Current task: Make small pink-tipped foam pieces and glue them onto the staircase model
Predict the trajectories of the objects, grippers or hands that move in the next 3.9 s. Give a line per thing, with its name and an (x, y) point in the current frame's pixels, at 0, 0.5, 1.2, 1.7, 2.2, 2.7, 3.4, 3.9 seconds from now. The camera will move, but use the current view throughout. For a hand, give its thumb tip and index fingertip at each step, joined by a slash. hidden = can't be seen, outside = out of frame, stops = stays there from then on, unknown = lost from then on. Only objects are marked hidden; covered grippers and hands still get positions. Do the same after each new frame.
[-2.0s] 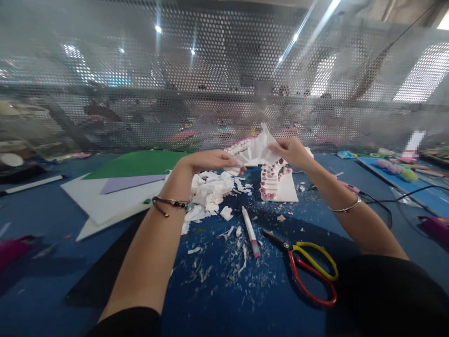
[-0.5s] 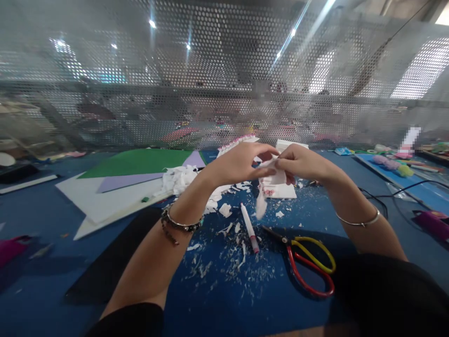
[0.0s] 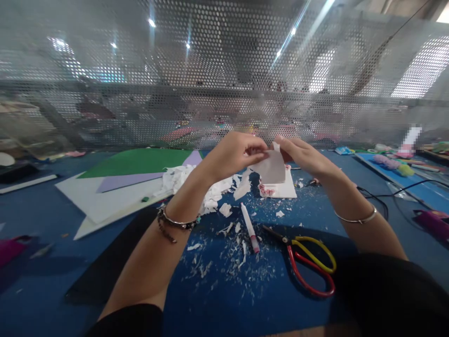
torn white tissue sheet: (271, 168) (269, 170) (261, 174) (269, 161) (267, 153) (265, 154) (269, 172) (269, 172)
left hand: (271, 156)/(266, 158) (266, 153)/(268, 155) (266, 166)/(265, 166) (270, 140)/(270, 141) (265, 141)/(261, 149) (260, 141)/(266, 139) (276, 156)/(271, 154) (275, 151)/(265, 160)
right hand: (274, 136)/(279, 159) (264, 156)/(278, 165) (277, 162)/(267, 162) (275, 154)/(270, 159) (281, 142)/(274, 139) (277, 149)/(266, 144) (273, 156)/(268, 151) (271, 154)/(269, 142)

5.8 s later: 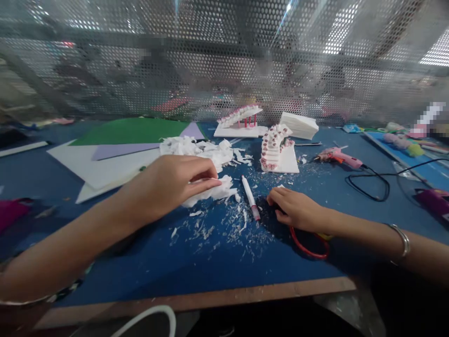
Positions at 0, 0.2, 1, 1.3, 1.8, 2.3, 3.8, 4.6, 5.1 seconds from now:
torn white tissue sheet: (214, 190) (216, 171) (257, 178) (258, 197) (258, 202) (257, 202) (255, 202) (254, 201) (259, 200)
scissors with red and yellow handles: (307, 236) (327, 234) (334, 211) stops
left hand: (223, 183)/(215, 184) (214, 159)/(214, 157) (271, 210)/(263, 212) (264, 232)/(262, 231) (255, 228)/(248, 233) (252, 223)/(242, 230) (252, 226)/(239, 226) (245, 226)/(253, 221) (264, 229)/(253, 222)
right hand: (277, 212)/(272, 207) (302, 208)/(295, 210) (263, 172)/(260, 171) (275, 208)/(273, 209) (266, 234)/(266, 229) (266, 221)/(268, 224) (262, 222)/(262, 224) (266, 217)/(262, 221) (268, 220)/(266, 223)

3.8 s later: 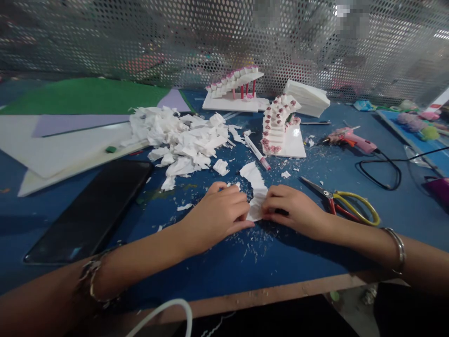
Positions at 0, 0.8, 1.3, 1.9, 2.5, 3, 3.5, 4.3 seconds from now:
torn white tissue sheet: (256, 192) (255, 192) (261, 190) (262, 197) (263, 226) (265, 226) (271, 229) (274, 225)
left hand: (253, 221)/(238, 220) (245, 221)/(254, 215) (267, 225)/(253, 215) (267, 205)/(266, 207) (271, 204)/(264, 209) (270, 205)/(265, 210) (275, 213)/(269, 216) (273, 212)/(267, 217)
right hand: (265, 215)/(264, 216) (269, 211)/(264, 214) (272, 214)/(269, 217) (271, 206)/(268, 197) (274, 214)/(268, 209) (279, 215)/(272, 209) (277, 216)/(277, 213) (284, 207)/(277, 210)

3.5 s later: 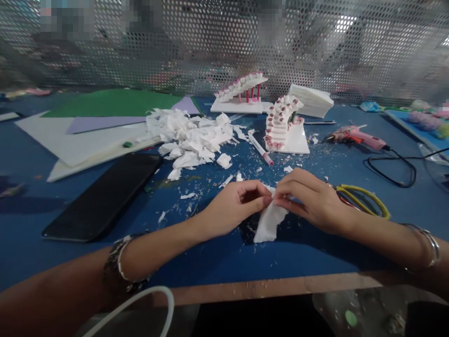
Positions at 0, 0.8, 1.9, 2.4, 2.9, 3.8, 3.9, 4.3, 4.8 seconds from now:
torn white tissue sheet: (270, 216) (273, 211) (271, 215) (272, 209) (275, 207) (266, 211) (266, 211) (267, 218) (272, 219)
left hand: (274, 199)/(268, 205) (272, 198)/(266, 204) (273, 199)/(269, 206) (274, 201)/(274, 204) (272, 198)/(272, 198) (268, 195)/(267, 196) (268, 196)/(267, 197) (272, 200)/(270, 202) (278, 207)/(275, 204)
right hand: (276, 202)/(276, 200) (283, 192)/(276, 196) (277, 200)/(279, 200) (278, 195)/(281, 197) (280, 193)/(281, 193) (285, 202)/(270, 197) (286, 205)/(271, 197) (283, 207)/(276, 205) (279, 206)/(283, 205)

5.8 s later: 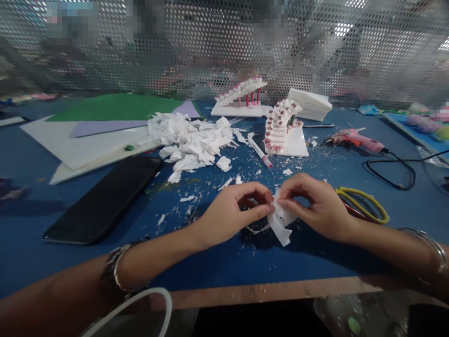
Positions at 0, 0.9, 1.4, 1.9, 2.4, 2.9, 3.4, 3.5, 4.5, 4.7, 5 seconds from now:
torn white tissue sheet: (279, 218) (275, 222) (275, 227) (281, 220) (280, 220) (281, 214) (278, 211) (278, 211) (277, 218) (276, 220) (270, 212)
left hand: (276, 206)/(271, 205) (273, 206)/(268, 206) (273, 213)/(272, 213) (276, 215)/(276, 212) (276, 212)/(277, 213) (276, 214)/(281, 210) (274, 216)/(273, 205) (274, 215)/(270, 200) (275, 213)/(280, 205) (275, 211)/(277, 208) (272, 202)/(272, 198)
right hand: (280, 203)/(280, 201) (286, 212)/(276, 207) (279, 214)/(280, 211) (276, 217)/(288, 211) (282, 214)/(284, 214) (280, 212)/(287, 211) (280, 214)/(276, 204) (279, 216)/(279, 208) (283, 214)/(286, 215) (283, 213)/(285, 213) (280, 214)/(277, 206)

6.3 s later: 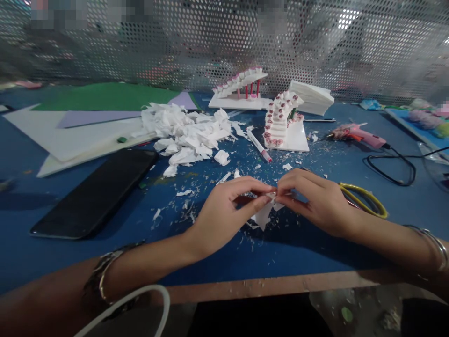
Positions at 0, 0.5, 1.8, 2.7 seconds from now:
torn white tissue sheet: (267, 209) (274, 208) (267, 193) (278, 210)
left hand: (271, 197)/(275, 194) (273, 199)/(270, 190) (272, 192)/(267, 189) (280, 203)/(282, 207)
right hand: (280, 202)/(280, 199) (280, 207)/(281, 204) (282, 206)/(270, 199) (278, 209)/(292, 206)

